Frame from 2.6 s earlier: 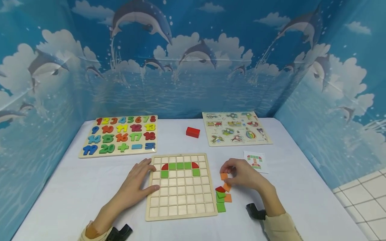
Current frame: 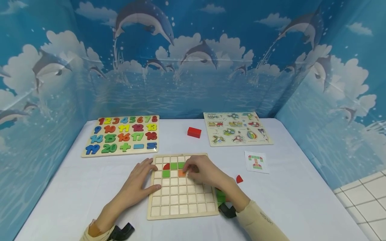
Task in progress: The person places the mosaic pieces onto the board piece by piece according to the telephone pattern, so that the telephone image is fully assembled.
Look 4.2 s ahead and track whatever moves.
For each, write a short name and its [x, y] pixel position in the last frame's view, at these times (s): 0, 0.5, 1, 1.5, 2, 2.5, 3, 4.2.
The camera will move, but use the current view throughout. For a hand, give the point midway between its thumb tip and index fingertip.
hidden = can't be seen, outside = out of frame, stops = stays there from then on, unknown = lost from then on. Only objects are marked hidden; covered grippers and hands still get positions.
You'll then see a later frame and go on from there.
orange square tile: [228, 187] [228, 187] [228, 187] [228, 187] [226, 185] [226, 182] [225, 173] [220, 166]
right hand: [192, 173] [213, 172] [225, 176] [233, 182] [229, 186] [228, 183] [227, 176] [226, 165]

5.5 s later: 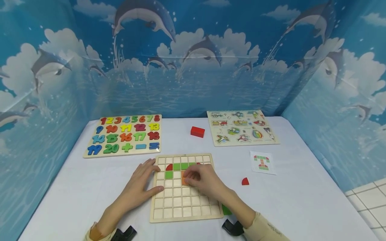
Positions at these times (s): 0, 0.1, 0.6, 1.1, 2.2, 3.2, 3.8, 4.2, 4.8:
orange square tile: [234, 200] [234, 200] [234, 200] [234, 200] [234, 200] [235, 197] [234, 189] [210, 182] [187, 188]
right hand: [190, 179] [190, 179] [190, 180] [192, 181] [233, 186] [240, 198] [240, 188] [215, 181] [193, 186]

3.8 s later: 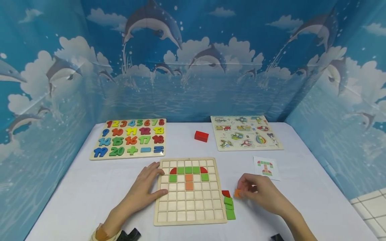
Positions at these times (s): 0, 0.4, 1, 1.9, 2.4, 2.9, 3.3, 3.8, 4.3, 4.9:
orange square tile: [238, 193] [214, 186] [190, 192] stops
red quarter-circle tile: [226, 193] [226, 193] [226, 193] [226, 193] [226, 193] [226, 193] [226, 191] [228, 192] [223, 182] [195, 188]
right hand: [244, 192] [219, 185] [197, 190] [198, 192] [217, 183] [230, 189] [230, 191] [230, 193] [223, 186] [199, 185]

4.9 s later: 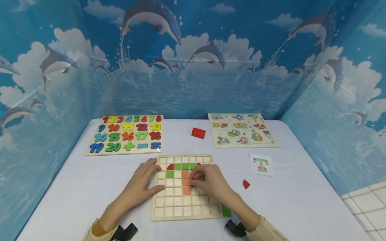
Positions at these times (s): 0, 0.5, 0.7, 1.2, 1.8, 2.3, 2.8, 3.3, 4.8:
red quarter-circle tile: [192, 184] [176, 191] [177, 191] stops
red quarter-circle tile: [246, 184] [246, 184] [246, 184] [246, 184] [246, 184] [246, 184] [246, 184] [247, 184] [217, 181]
right hand: [196, 182] [180, 190] [181, 190] [181, 193] [190, 190] [210, 187] [235, 179] [247, 185] [223, 180]

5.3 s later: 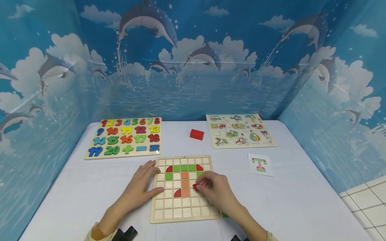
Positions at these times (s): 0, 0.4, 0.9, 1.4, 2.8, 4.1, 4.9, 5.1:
green square tile: [223, 194] [223, 194] [223, 194] [223, 194] [223, 194] [223, 195] [212, 191] [203, 191]
right hand: [203, 186] [201, 189] [203, 192] [200, 193] [224, 186] [226, 195] [216, 188] [207, 187]

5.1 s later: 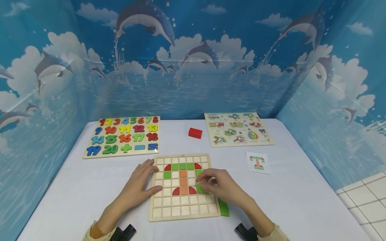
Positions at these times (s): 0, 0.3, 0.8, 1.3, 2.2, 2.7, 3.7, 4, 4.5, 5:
green square tile: [201, 189] [186, 193] [176, 199] stops
green square tile: [223, 204] [223, 204] [223, 204] [223, 204] [223, 204] [223, 204] [223, 204] [223, 201] [225, 202] [220, 190]
right hand: [205, 185] [189, 191] [180, 196] [178, 201] [179, 203] [202, 194] [227, 201] [228, 203] [229, 203] [226, 191]

